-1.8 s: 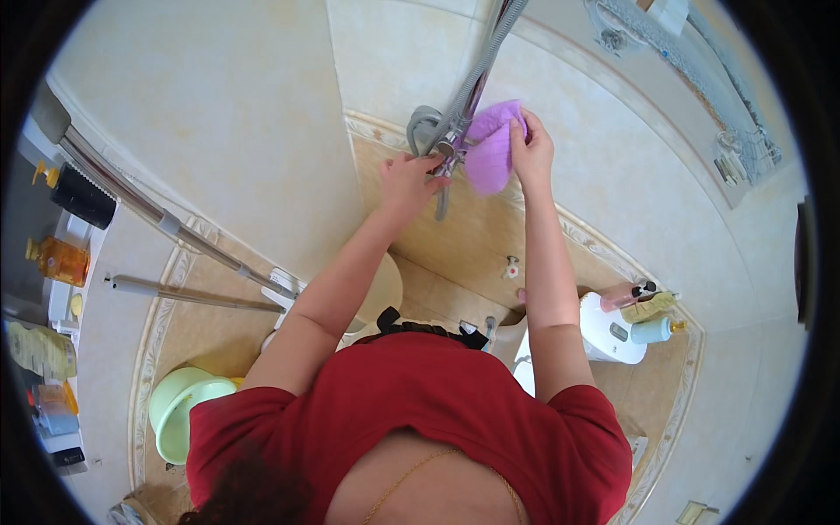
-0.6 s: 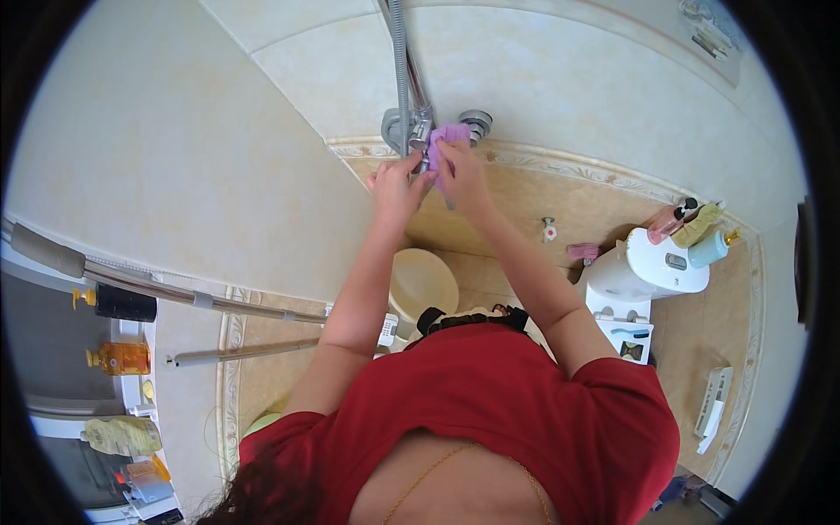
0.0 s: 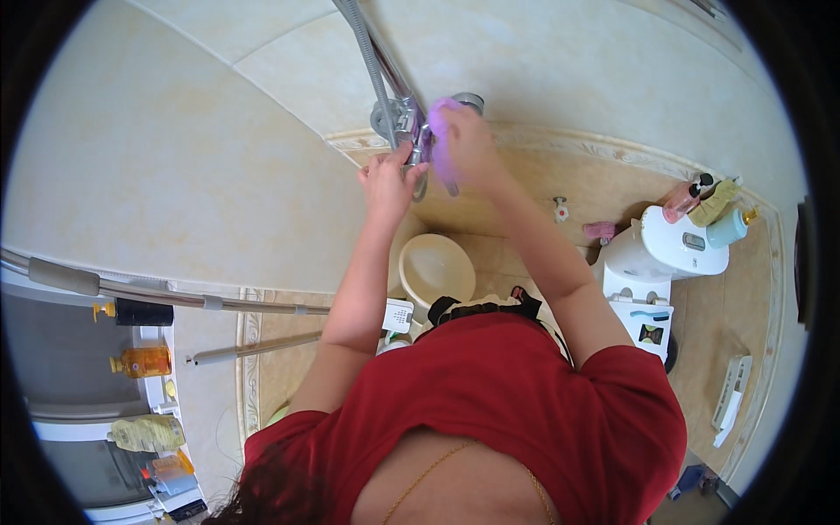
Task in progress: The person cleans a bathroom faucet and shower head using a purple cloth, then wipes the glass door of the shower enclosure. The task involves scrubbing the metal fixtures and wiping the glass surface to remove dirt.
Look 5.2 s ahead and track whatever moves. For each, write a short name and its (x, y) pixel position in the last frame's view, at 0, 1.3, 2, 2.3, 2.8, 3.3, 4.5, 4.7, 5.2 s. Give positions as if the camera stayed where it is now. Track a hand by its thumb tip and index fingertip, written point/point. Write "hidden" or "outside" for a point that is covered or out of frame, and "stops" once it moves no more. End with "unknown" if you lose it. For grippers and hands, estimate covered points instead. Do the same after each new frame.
purple cleaning cloth: (442, 136) (469, 117) (465, 129) (471, 166) (376, 164) (391, 108) (413, 122) (413, 121) (409, 130)
left hand: (422, 170)/(408, 146) (426, 174)/(410, 151) (435, 167)/(417, 146) (432, 171)/(415, 153) (351, 154)/(348, 151) (397, 110)/(403, 103) (415, 128)/(414, 120) (417, 122)/(414, 115) (407, 129)/(405, 125)
right hand: (444, 125)/(438, 109) (485, 121)/(470, 108) (483, 137)/(461, 122) (480, 151)/(461, 138) (457, 121)/(449, 110) (463, 129)/(459, 115) (468, 126)/(464, 111) stops

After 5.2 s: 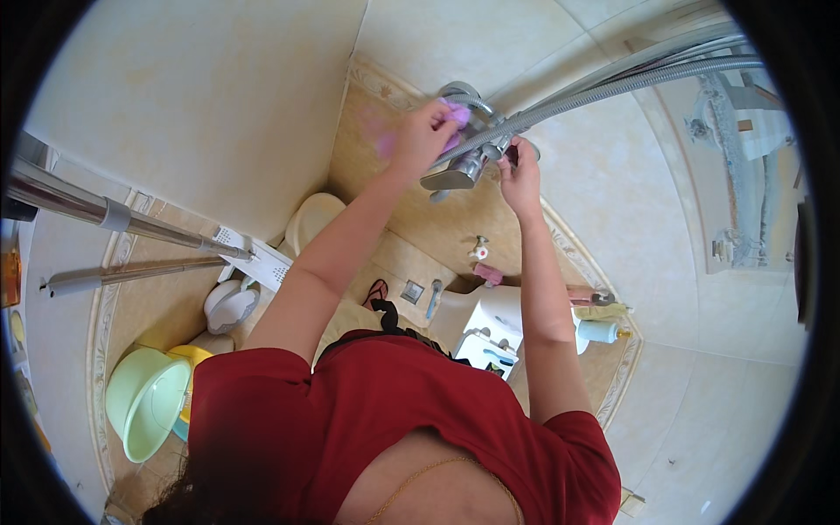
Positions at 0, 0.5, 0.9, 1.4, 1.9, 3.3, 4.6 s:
purple cleaning cloth: (453, 122) (445, 118) (448, 120) (463, 124) (466, 123) (452, 113) (450, 94)
left hand: (452, 120)/(451, 114) (445, 121)/(443, 114) (446, 121)/(447, 114) (457, 128)/(457, 119) (463, 120)/(460, 115) (454, 116)/(451, 109) (457, 93)/(457, 83)
right hand: (498, 157)/(506, 143) (498, 156)/(507, 143) (497, 156)/(506, 142) (496, 155)/(504, 143) (493, 154)/(502, 144) (482, 148)/(489, 137) (479, 142)/(485, 134)

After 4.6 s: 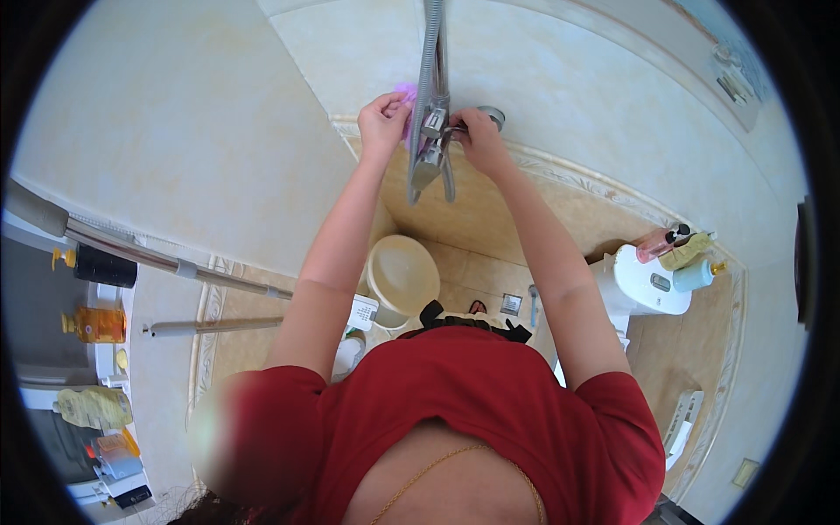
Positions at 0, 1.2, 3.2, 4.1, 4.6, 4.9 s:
purple cleaning cloth: (406, 108) (407, 142) (439, 197) (447, 164) stops
left hand: (409, 104)/(407, 96) (417, 151)/(414, 151) (441, 166)/(440, 160) (434, 176)/(415, 151) stops
right hand: (456, 132)/(454, 122) (454, 132)/(451, 122) (449, 182)/(446, 172) (450, 168)/(437, 150) (452, 157)/(437, 138) (446, 158)/(434, 138)

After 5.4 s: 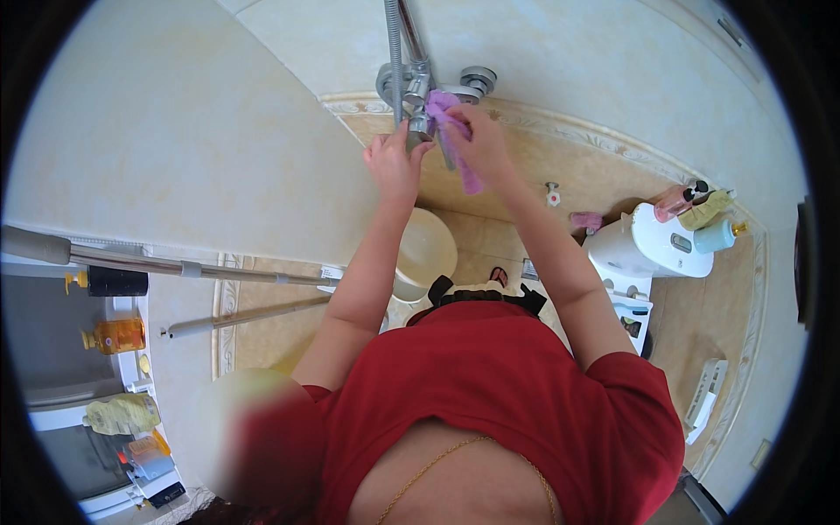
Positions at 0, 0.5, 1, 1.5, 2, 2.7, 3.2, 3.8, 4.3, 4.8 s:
purple cleaning cloth: (453, 134) (449, 145) (446, 130) (444, 131) (437, 117) (432, 156) (442, 141) (441, 146) (439, 140) (431, 120)
left hand: (428, 147)/(405, 122) (429, 147)/(405, 122) (431, 147)/(408, 123) (430, 146)/(408, 123) (431, 146)/(407, 124) (419, 127)/(404, 124) (416, 129)/(402, 124) stops
right hand: (449, 126)/(448, 112) (433, 111)/(436, 103) (433, 109)/(430, 97) (439, 123)/(415, 114) (438, 121)/(419, 108) (434, 127)/(437, 120) (437, 115)/(435, 111) (432, 115)/(433, 108) (432, 112)/(432, 106) (421, 92)/(422, 83)

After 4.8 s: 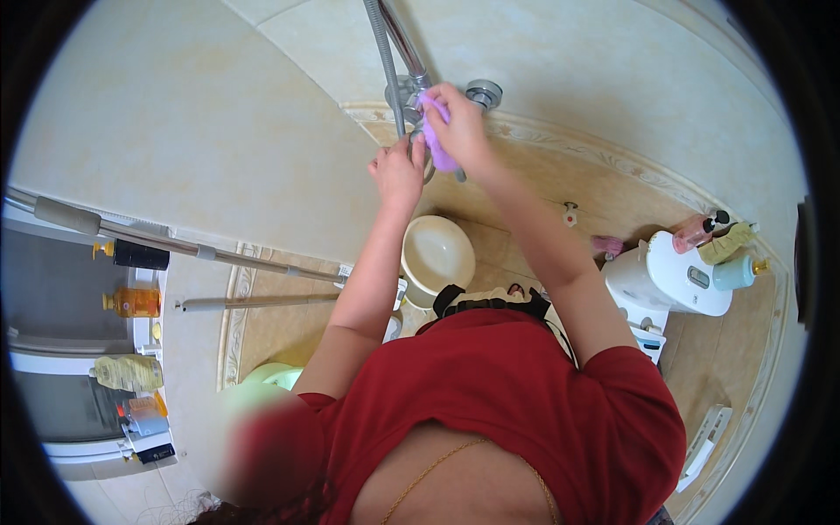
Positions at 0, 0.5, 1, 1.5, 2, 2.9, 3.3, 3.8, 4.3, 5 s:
purple cleaning cloth: (437, 133) (446, 130) (436, 137) (447, 130) (443, 139) (441, 137) (447, 131) (496, 103) (494, 122) (513, 140)
left hand: (422, 141)/(410, 139) (428, 141)/(416, 140) (425, 140)/(414, 136) (428, 142)/(418, 139) (427, 141)/(417, 137) (424, 141)/(413, 139) (428, 142)/(417, 140) (429, 141)/(420, 139) (440, 135)/(431, 140) (441, 133)/(433, 135)
right hand: (428, 104)/(429, 95) (434, 92)/(434, 83) (429, 108)/(429, 99) (434, 97)/(433, 88) (436, 106)/(437, 97) (433, 105)/(434, 96) (435, 92)/(438, 84) (472, 101)/(470, 93) (485, 104)/(482, 99) (522, 110)/(526, 110)

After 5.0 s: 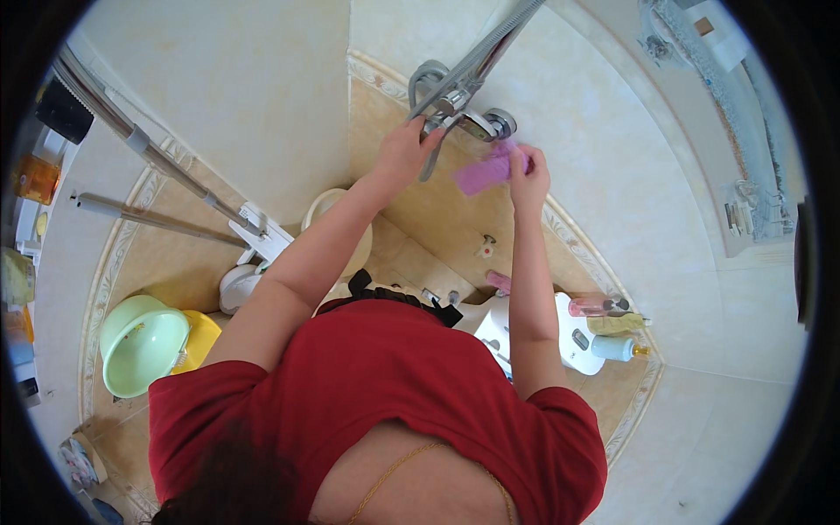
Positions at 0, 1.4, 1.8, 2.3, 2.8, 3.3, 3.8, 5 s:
purple cleaning cloth: (490, 169) (496, 140) (496, 177) (482, 150) (465, 128) (475, 139) (473, 133) (441, 141)
left hand: (440, 132)/(426, 127) (435, 133)/(419, 123) (438, 129)/(422, 121) (437, 134)/(421, 125) (436, 132)/(420, 127) (437, 130)/(421, 128) (438, 130)/(422, 123) (425, 128)/(410, 121)
right hand: (514, 151)/(515, 152) (502, 144)/(504, 126) (506, 168)/(508, 155) (486, 146)/(484, 124) (470, 123)/(465, 108) (478, 127)/(470, 115) (476, 120)/(472, 108) (449, 136)/(452, 120)

